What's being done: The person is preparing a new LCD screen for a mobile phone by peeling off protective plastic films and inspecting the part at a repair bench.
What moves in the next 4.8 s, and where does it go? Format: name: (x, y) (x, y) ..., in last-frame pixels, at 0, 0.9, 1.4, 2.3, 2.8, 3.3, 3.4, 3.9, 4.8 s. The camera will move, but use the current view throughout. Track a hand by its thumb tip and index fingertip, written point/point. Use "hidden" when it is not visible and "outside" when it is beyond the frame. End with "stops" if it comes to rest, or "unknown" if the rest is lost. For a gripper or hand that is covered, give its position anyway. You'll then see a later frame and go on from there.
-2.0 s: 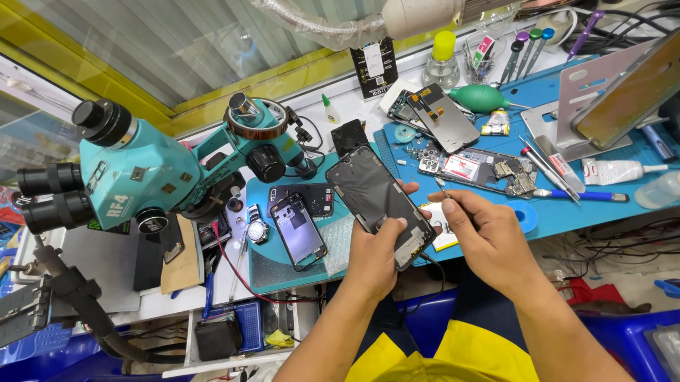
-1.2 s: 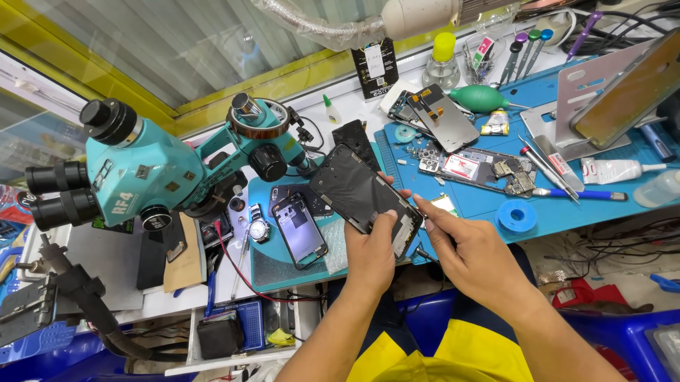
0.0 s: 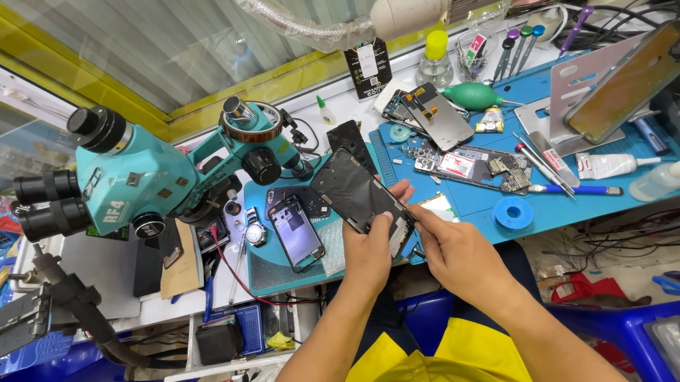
black phone LCD screen: (362, 201) (360, 197) (362, 198) (368, 202) (378, 204) (377, 203) (377, 203) (380, 211) (382, 213)
black-handled craft knife: (428, 222) (425, 219) (426, 221) (457, 197) (423, 211) (418, 212) (417, 212) hidden hidden
left hand: (391, 220)/(380, 179) (391, 216)/(375, 174) (394, 217)/(380, 175) (392, 219)/(387, 178) (408, 221)/(399, 181) (406, 224)/(401, 183) (405, 228)/(400, 187) (407, 236)/(410, 197) (411, 237)/(415, 203)
right hand: (425, 229)/(406, 217) (434, 219)/(409, 198) (433, 221)/(409, 202) (471, 209)/(428, 181) (427, 217)/(412, 198) (422, 217)/(406, 200) (420, 218)/(407, 203) (415, 220)/(405, 214) (418, 219)/(414, 224)

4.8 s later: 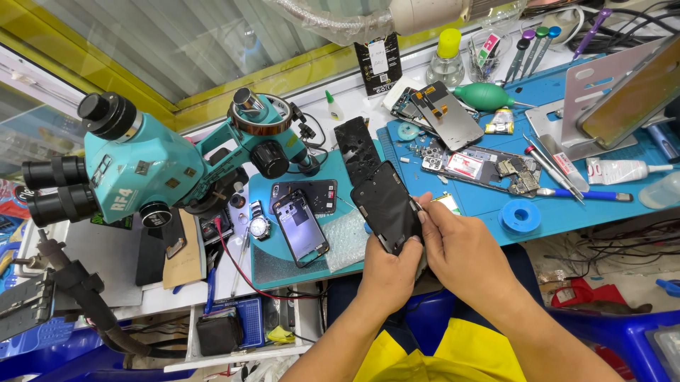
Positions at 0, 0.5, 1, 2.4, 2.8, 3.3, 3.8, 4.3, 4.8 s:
black phone LCD screen: (389, 211) (382, 215) (401, 220) (402, 212) (397, 210) (371, 186) (342, 192) (398, 220) (380, 211)
black-handled craft knife: hidden (457, 212) (442, 207) hidden (458, 257) (405, 309) (526, 209) (476, 193) (481, 206)
left hand: (418, 235)/(422, 201) (406, 226)/(404, 194) (424, 245)/(420, 238) (425, 247)/(422, 207) (425, 250)/(418, 208) (414, 207)/(381, 169) (377, 191)/(365, 169) (425, 231)/(426, 204) (404, 213)/(395, 188)
right hand: (425, 218)/(420, 222) (439, 202)/(428, 194) (428, 201)/(428, 204) (436, 213)/(402, 205) (446, 232)/(419, 242) (404, 286)/(371, 267) (519, 203)/(514, 184) (448, 185)/(455, 167) (448, 212)/(460, 181)

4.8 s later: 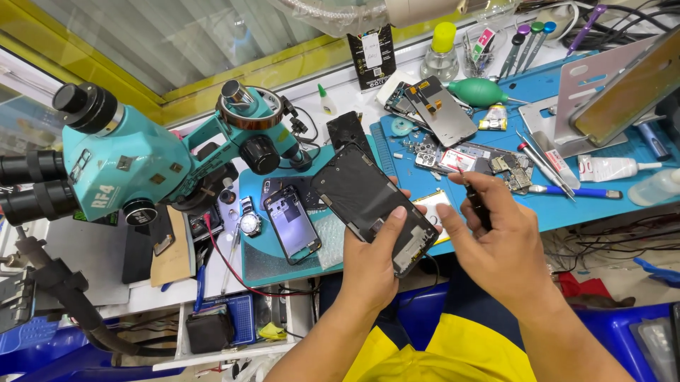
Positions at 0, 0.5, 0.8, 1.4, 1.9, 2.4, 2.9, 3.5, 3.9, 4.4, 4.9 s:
black phone LCD screen: (375, 208) (383, 216) (369, 207) (367, 207) (369, 207) (369, 207) (373, 209) (371, 206) (386, 215) (405, 224) (402, 218)
black-handled craft knife: (476, 204) (460, 203) (447, 205) (447, 247) (447, 249) (449, 249) (449, 250) (442, 238) (461, 223) (459, 212) (466, 243)
left hand: (399, 210)/(390, 185) (414, 232)/(406, 195) (396, 212)/(387, 188) (395, 214)/(387, 185) (397, 216)/(391, 188) (399, 215)/(392, 186) (401, 217)/(395, 189) (400, 217)/(397, 191) (412, 224)/(411, 195) (433, 237)/(443, 216) (430, 235)/(431, 214)
right hand: (444, 209)/(456, 178) (426, 210)/(435, 183) (448, 217)/(435, 177) (426, 236)/(414, 203) (427, 238)/(415, 202) (429, 241)/(419, 205) (431, 241)/(419, 207) (421, 233)/(419, 217) (431, 219)/(428, 203) (458, 218)/(442, 183) (448, 231)/(433, 192)

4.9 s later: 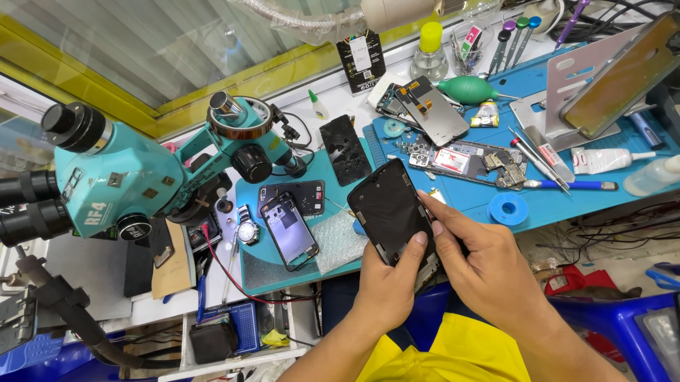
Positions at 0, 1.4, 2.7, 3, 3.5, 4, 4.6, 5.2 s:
black phone LCD screen: (393, 220) (398, 224) (406, 234) (404, 229) (400, 240) (387, 233) (390, 227) (338, 217)
black-handled craft knife: (457, 242) (443, 239) (463, 223) (451, 213) (456, 209) (463, 243) (453, 246) (446, 233)
left hand: (421, 236)/(422, 214) (425, 239)/(430, 219) (428, 249)/(429, 231) (424, 244)/(430, 233) (414, 239)/(437, 228) (371, 218)/(418, 211) (355, 222)/(417, 195) (305, 218)/(348, 177)
right hand: (438, 230)/(422, 192) (429, 237)/(419, 210) (436, 216)/(436, 203) (444, 212)/(450, 206) (456, 219)/(442, 181) (439, 239)/(433, 202) (424, 263)/(419, 202) (451, 241)/(430, 215)

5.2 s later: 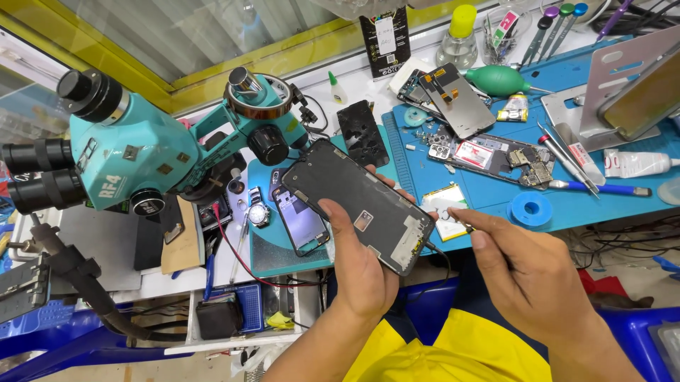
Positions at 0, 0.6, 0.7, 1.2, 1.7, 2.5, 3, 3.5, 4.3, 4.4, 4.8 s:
black phone LCD screen: (358, 206) (365, 217) (365, 217) (356, 214) (356, 241) (401, 225) (441, 191) (480, 167) (488, 165) (478, 161) (487, 167)
black-handled craft knife: (472, 230) (481, 240) (480, 236) (475, 218) (460, 255) (458, 235) (486, 193) (520, 166) (511, 165) (503, 172) hidden
left hand: (324, 205)/(370, 165) (359, 225)/(382, 177) (359, 223)/(383, 177) (356, 221)/(370, 172) (384, 282)/(375, 253) (391, 245)/(404, 207) (441, 199)/(462, 163) (476, 163)/(496, 148) (503, 182)/(507, 149) (491, 177)/(494, 151) (512, 193)/(509, 160)
right hand: (477, 239)/(456, 211) (466, 238)/(454, 201) (466, 242)/(446, 202) (479, 230)/(464, 193) (454, 247)/(433, 209) (453, 240)/(447, 197) (470, 179)/(459, 158) (510, 147)/(492, 153) (503, 158)/(510, 182) (497, 167)/(489, 147) (499, 161)/(512, 184)

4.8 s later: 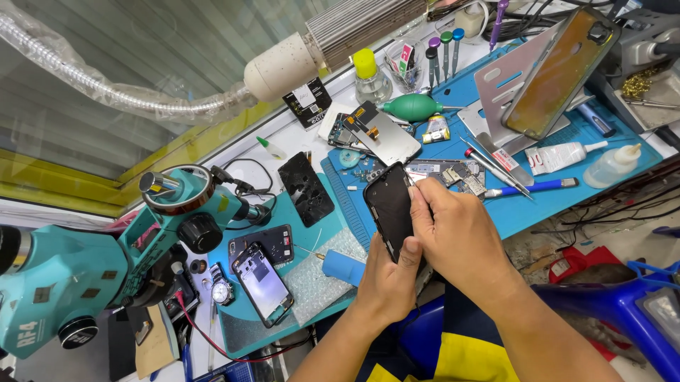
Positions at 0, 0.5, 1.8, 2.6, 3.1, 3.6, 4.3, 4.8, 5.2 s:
black phone LCD screen: (393, 212) (395, 218) (387, 250) (344, 259) (383, 208) (371, 230) (322, 314) (376, 300) (386, 292)
black-handled craft knife: hidden hidden (432, 205) (439, 241) (451, 249) (440, 270) (418, 251) hidden hidden
left hand: (412, 240)/(419, 196) (418, 242)/(429, 205) (395, 264)/(401, 216) (332, 274)/(362, 229) (320, 246)/(340, 203) (394, 243)/(366, 251) (369, 314)/(306, 294) (398, 288)/(390, 301) (401, 314)/(410, 310)
right hand: (414, 196)/(431, 215) (415, 200)/(432, 218) (402, 202)/(407, 188) (401, 252)/(428, 249) (415, 260)/(443, 256) (405, 284)/(434, 276) (418, 265)/(398, 223) (403, 250)/(380, 227) (401, 250)/(384, 227)

